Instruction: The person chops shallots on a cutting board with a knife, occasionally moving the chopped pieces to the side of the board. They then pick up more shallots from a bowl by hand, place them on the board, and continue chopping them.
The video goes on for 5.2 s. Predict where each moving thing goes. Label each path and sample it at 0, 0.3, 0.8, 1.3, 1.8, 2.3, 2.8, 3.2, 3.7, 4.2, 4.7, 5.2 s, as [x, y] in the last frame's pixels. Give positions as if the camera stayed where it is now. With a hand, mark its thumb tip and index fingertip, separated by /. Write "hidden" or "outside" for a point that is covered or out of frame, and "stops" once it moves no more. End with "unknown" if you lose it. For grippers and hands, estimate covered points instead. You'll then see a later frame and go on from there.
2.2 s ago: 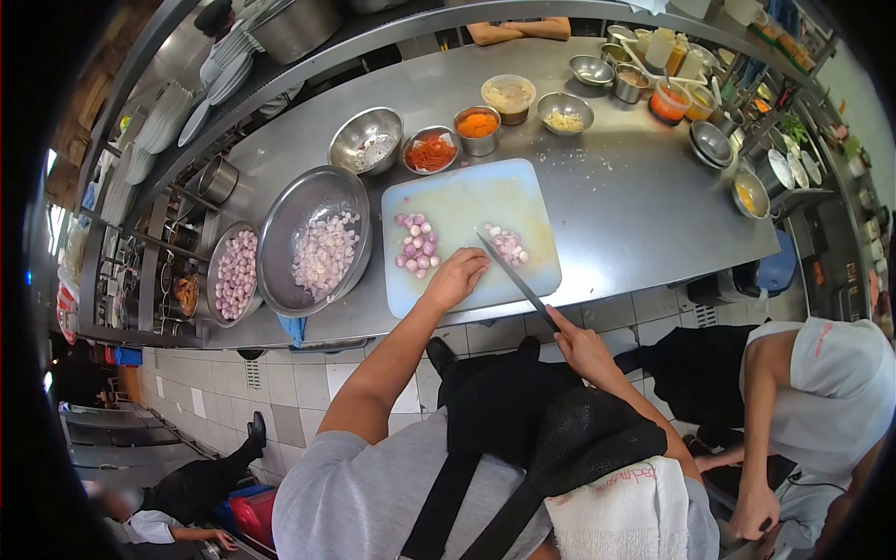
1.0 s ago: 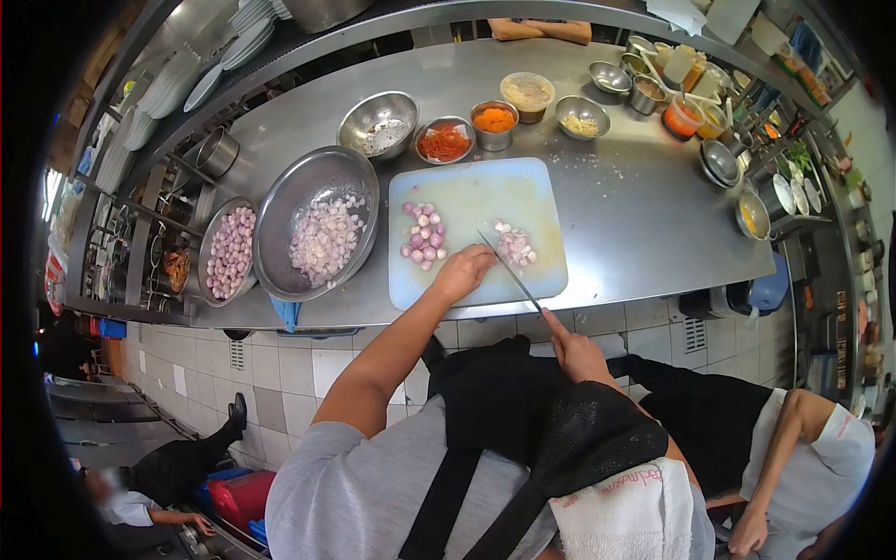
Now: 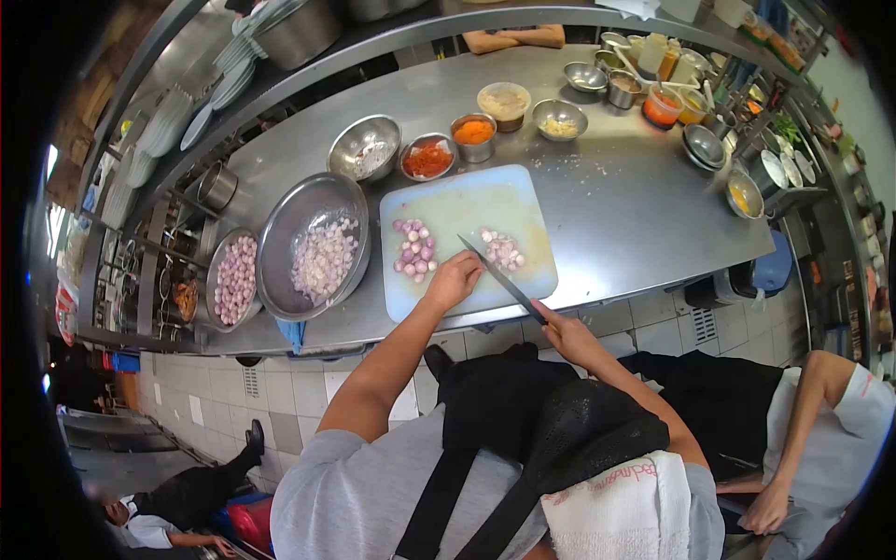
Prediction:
left hand: [482, 267]/[483, 263] [483, 263]/[481, 261] [481, 268]/[481, 264] [481, 265]/[484, 261] [480, 263]/[482, 260] [478, 265]/[481, 261] [440, 238]/[439, 231] [482, 270]/[474, 255] [472, 261]/[472, 259] stops
right hand: [548, 325]/[538, 295] [556, 334]/[549, 303] [550, 340]/[546, 308] [558, 345]/[549, 312] [556, 344]/[547, 312] [549, 330]/[539, 298] [551, 341]/[543, 312] [541, 341]/[537, 309] [525, 348]/[524, 313] [523, 349]/[520, 314] [528, 339]/[528, 306] [523, 345]/[521, 310]

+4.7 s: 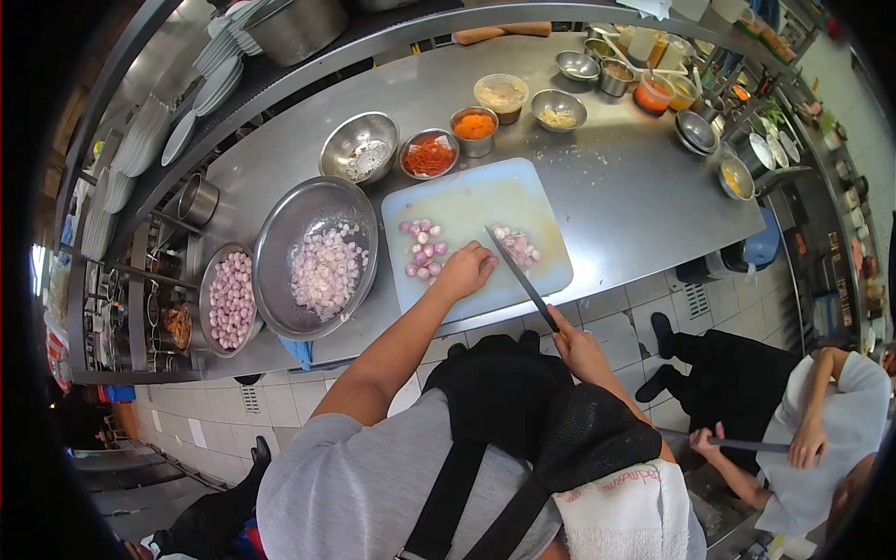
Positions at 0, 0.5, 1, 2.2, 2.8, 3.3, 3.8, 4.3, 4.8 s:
right hand: [555, 334]/[552, 302] [552, 340]/[547, 306] [544, 341]/[541, 308] [546, 345]/[548, 314] stops

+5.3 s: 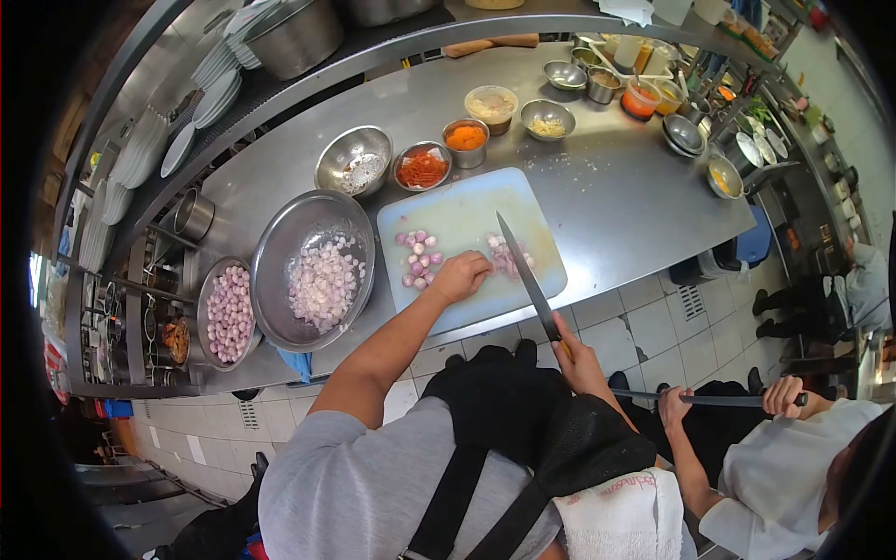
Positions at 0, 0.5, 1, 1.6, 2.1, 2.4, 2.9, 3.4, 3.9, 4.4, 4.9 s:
yellow-handled kitchen knife: [536, 294] [545, 291] [568, 308] [517, 307] [365, 319] [320, 346] [450, 333] [490, 321] [475, 315] [500, 277] [512, 233]
pile of chopped shallots: [510, 258] [510, 258] [515, 260] [508, 256] [319, 251] [274, 265] hidden hidden hidden hidden hidden
left hand: [484, 270]/[489, 269] [539, 291]/[551, 271] [527, 257]/[521, 231] [520, 241]/[521, 231] [307, 230]/[295, 215] [248, 249]/[247, 241] [248, 245]/[271, 265] [284, 249]/[289, 245] [295, 273]/[297, 263] [307, 269]/[306, 255] [414, 227]/[411, 213]
right hand: [555, 342]/[558, 309] [568, 336]/[567, 312] [581, 338]/[576, 325] [525, 329]/[521, 317] [378, 351]/[377, 324] [360, 389]/[359, 360] [460, 393]/[466, 366] [487, 377]/[499, 346] [481, 379]/[494, 355] [508, 326]/[519, 308] [549, 252]/[554, 256]

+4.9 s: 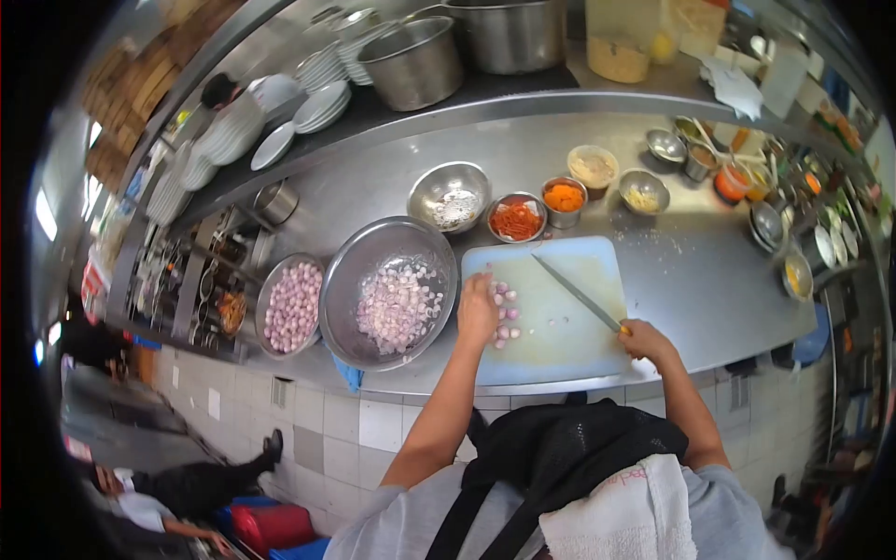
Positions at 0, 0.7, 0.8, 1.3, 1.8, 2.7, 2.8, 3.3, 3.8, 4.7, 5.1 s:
yellow-handled kitchen knife: [591, 305] [612, 341] [611, 342] [602, 355] [591, 361] [591, 361] [590, 358] [601, 360] [598, 361] stops
peeled shallot: hidden [538, 287] [561, 302] [571, 323] [573, 325] [576, 325] stops
left hand: [501, 285]/[501, 269] [546, 293]/[538, 278] [563, 308]/[559, 295] [570, 323]/[574, 319] [574, 327]/[575, 323] [573, 330]/[576, 325] [571, 331]/[574, 325] [574, 334]/[580, 332] [565, 327]/[576, 327] stops
right hand: [621, 331]/[625, 336] [626, 378]/[628, 382] [621, 380]/[622, 383] [612, 398]/[618, 389] [603, 408]/[611, 398] [606, 407]/[612, 407] [606, 407]/[613, 407] [611, 404]/[617, 402] stops

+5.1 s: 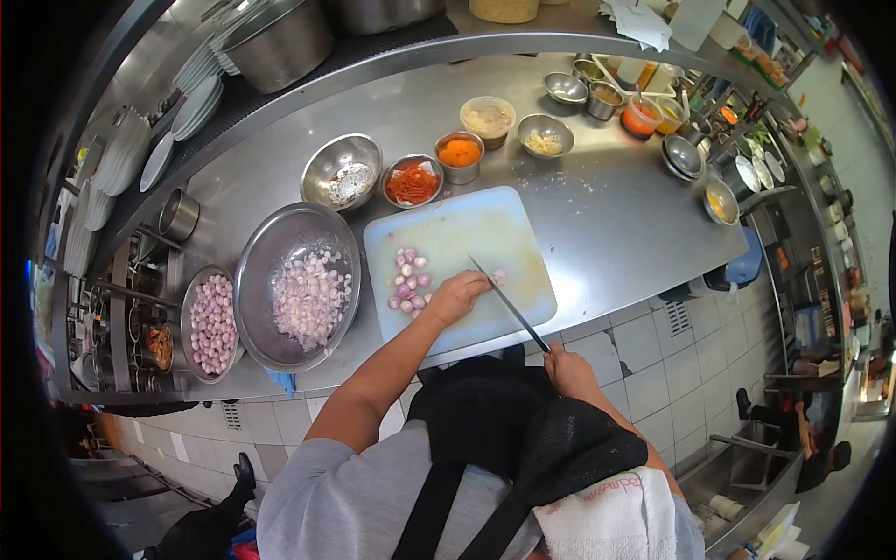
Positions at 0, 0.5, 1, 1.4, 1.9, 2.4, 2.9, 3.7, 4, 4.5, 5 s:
yellow-handled kitchen knife: [517, 314] [511, 312] [531, 303] [530, 312] [518, 316] [515, 309] [521, 318] [522, 319] [513, 304] [542, 274] [549, 272]
left hand: [478, 286]/[488, 283] [477, 289]/[486, 287] [482, 288]/[490, 277] [492, 292]/[492, 274] [487, 291]/[490, 288] [487, 291]/[489, 288] [490, 292]/[492, 287] [492, 289]/[492, 285] [491, 290]/[492, 284] [488, 275]/[491, 268] [487, 260]/[490, 255]
right hand: [545, 354]/[553, 351] [540, 349]/[546, 346] [554, 347]/[557, 342] [551, 353]/[557, 351] [542, 358]/[549, 352] [541, 352]/[547, 346] [547, 363]/[553, 359] [547, 359]/[554, 359] [534, 335]/[542, 334] [571, 314]/[575, 313] [581, 308]/[582, 304]

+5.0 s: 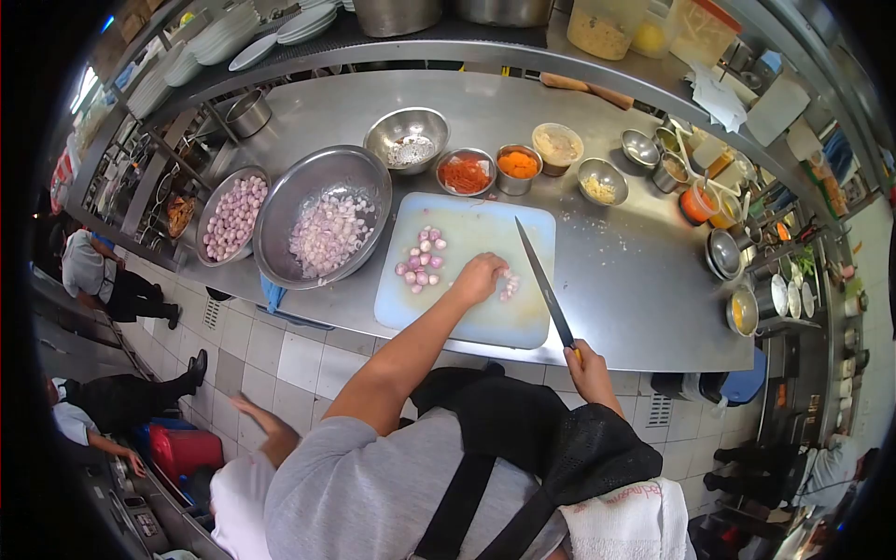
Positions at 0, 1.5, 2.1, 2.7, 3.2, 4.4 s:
yellow-handled kitchen knife: [552, 301] [528, 341] [368, 269] [502, 296] [500, 318] [528, 322]
peeled shallot: [508, 283] hidden [341, 179] [302, 211] hidden hidden
left hand: [501, 268]/[505, 265] [503, 275]/[504, 255] [335, 148]/[332, 124] [300, 204]/[306, 191] [362, 224]/[369, 212] [491, 305]/[492, 291]
right hand: [567, 347]/[570, 344] [517, 376]/[514, 381] [361, 299]/[375, 287] [483, 335]/[496, 327] [484, 362]/[498, 359] [519, 364]/[529, 362]

